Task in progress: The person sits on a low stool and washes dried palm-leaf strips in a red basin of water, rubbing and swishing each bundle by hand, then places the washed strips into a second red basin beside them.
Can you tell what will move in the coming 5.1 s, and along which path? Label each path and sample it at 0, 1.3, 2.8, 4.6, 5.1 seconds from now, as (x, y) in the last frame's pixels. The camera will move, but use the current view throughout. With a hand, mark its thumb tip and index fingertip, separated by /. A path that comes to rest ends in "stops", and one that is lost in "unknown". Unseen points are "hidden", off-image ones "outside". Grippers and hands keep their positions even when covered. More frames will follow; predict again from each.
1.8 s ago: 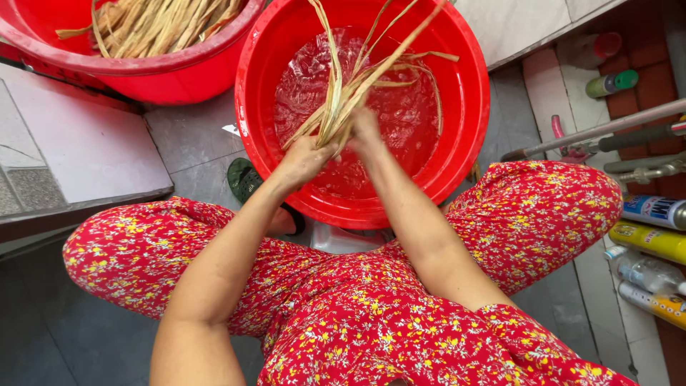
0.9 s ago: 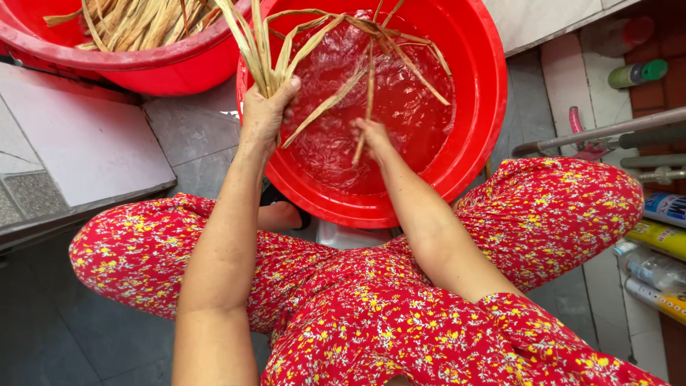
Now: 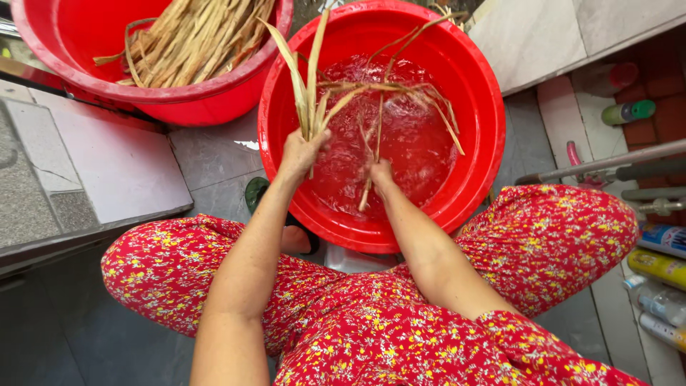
bundle of dried palm-leaf strips: (319, 107) (338, 111) (373, 122) (485, 185) (480, 170)
left hand: (329, 134)/(327, 133) (339, 147)/(340, 162) (350, 173)/(344, 170) unknown
right hand: (360, 153)/(359, 149) (334, 128)/(326, 147) (358, 154)/(356, 144) (473, 165)/(478, 165) (463, 182)/(471, 171)

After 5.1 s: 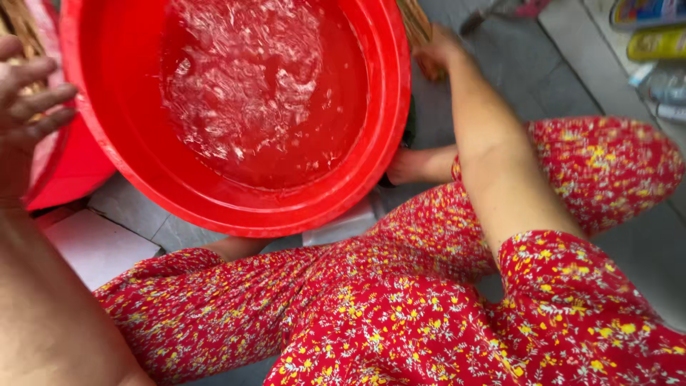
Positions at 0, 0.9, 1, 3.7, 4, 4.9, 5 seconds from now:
bundle of dried palm-leaf strips: hidden hidden hidden (215, 46) (259, 63) (216, 42) (230, 37)
left hand: (20, 73)/(24, 46) outside outside (191, 13)/outside (241, 99)/(205, 105) (246, 75)/(275, 67) (258, 67)/(283, 66)
right hand: (405, 54)/(410, 33) outside outside outside (296, 23)/(312, 7) (243, 71)/(251, 65) (255, 62)/(265, 62)

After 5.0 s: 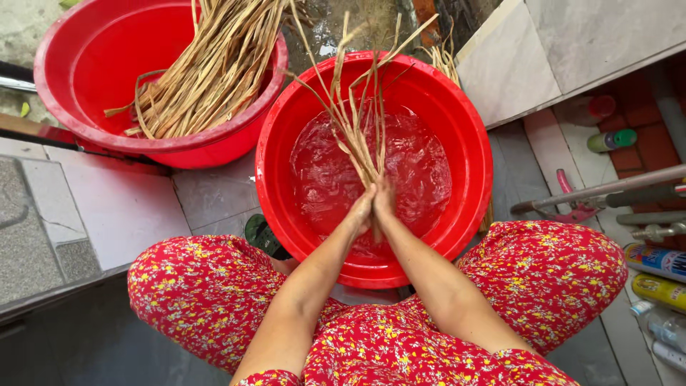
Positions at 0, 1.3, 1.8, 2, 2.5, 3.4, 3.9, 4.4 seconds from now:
bundle of dried palm-leaf strips: (361, 145) (350, 139) (377, 158) (352, 151) (343, 147) (353, 152) (395, 180) (382, 162)
left hand: (370, 170)/(382, 178) (366, 190)/(350, 187) (364, 171)/(376, 181) (347, 157)/(367, 160) (345, 155)/(362, 159) (368, 168)/(359, 166) (386, 200)/(390, 207) (382, 168)/(395, 179)
right hand: (371, 167)/(372, 169) (380, 164)/(373, 171) (364, 171)/(363, 171) (342, 161)/(339, 160) (344, 166)/(337, 162) (376, 156)/(369, 158) (375, 182)/(377, 180) (374, 150)/(375, 150)

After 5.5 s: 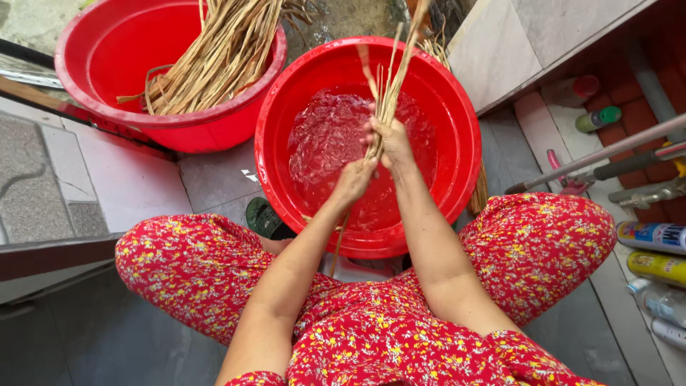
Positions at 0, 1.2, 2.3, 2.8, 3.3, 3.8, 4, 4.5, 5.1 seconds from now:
bundle of dried palm-leaf strips: (382, 127) (401, 151) (415, 138) (335, 62) (363, 137) (359, 143) (351, 134) (333, 127) (343, 123)
left hand: (376, 158)/(379, 171) (397, 171)/(386, 178) (402, 155)/(402, 159) (349, 93)/(347, 68) (334, 159)/(307, 150) (359, 182)/(357, 187) (347, 154)/(362, 162) (338, 145)/(350, 145) (350, 146)/(362, 149)
right hand: (374, 110)/(369, 105) (416, 98)/(406, 107) (486, 69)/(460, 72) (331, 157)/(331, 155) (398, 144)/(402, 143) (362, 173)/(360, 172) (340, 161)/(346, 159) (334, 155)/(335, 150) (351, 154)/(350, 152)

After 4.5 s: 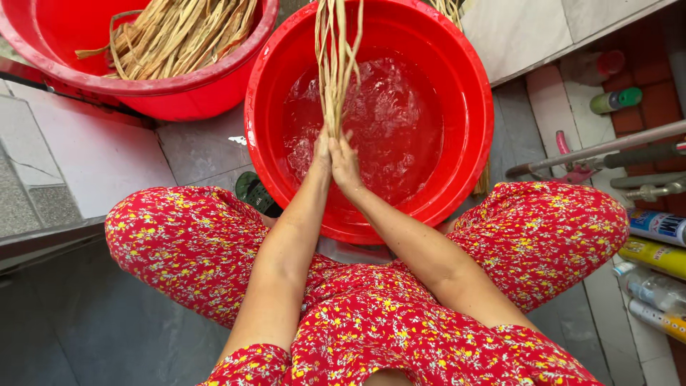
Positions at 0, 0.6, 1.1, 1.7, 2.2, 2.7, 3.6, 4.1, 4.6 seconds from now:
bundle of dried palm-leaf strips: (334, 96) (345, 92) (353, 88) (351, 97) (343, 91) (343, 93) (384, 137) (363, 112) (357, 111)
left hand: (339, 118)/(352, 117) (352, 119)/(365, 122) (356, 143)/(349, 136) (339, 108)/(361, 115) (344, 113)/(363, 125) (344, 107)/(368, 105) (387, 159)/(390, 168) (362, 105)/(378, 108) (358, 99)/(378, 103)
right hand: (335, 129)/(335, 122) (353, 128)/(350, 125) (360, 127)/(362, 122) (334, 120)/(330, 127) (339, 122)/(332, 125) (346, 124)/(343, 115) (375, 129)/(379, 123) (364, 96)/(372, 84) (363, 99)/(364, 84)

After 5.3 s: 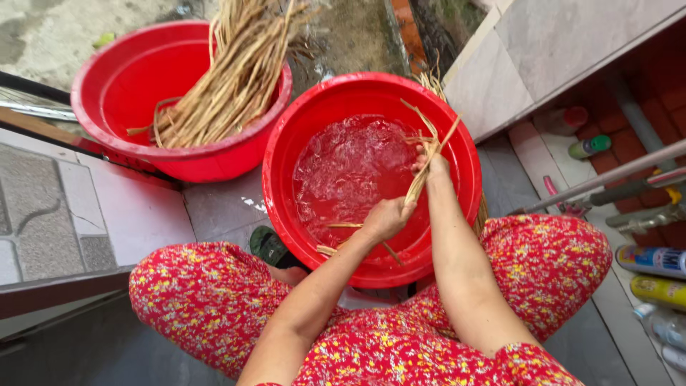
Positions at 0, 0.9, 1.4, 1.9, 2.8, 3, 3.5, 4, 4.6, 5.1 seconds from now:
bundle of dried palm-leaf strips: (418, 182) (419, 179) (357, 180) (351, 197) (352, 205) (354, 200) (352, 206) (349, 191) (348, 164) (358, 174)
left hand: (411, 200)/(404, 207) (407, 204)/(402, 211) (351, 126)/(347, 125) (355, 210)/(344, 196) (346, 231)/(340, 228) (340, 212)/(340, 214) (334, 221)/(329, 219) (354, 234)/(350, 226) (357, 222)/(349, 222) (364, 198)/(368, 204)
right hand: (418, 134)/(412, 127) (454, 100)/(438, 113) (403, 149)/(394, 150) (354, 216)/(361, 202) (376, 228)/(378, 230) (380, 203)/(380, 205) (371, 220)/(372, 218) (347, 239)/(347, 232) (352, 228)/(351, 222) (346, 212)/(345, 207)

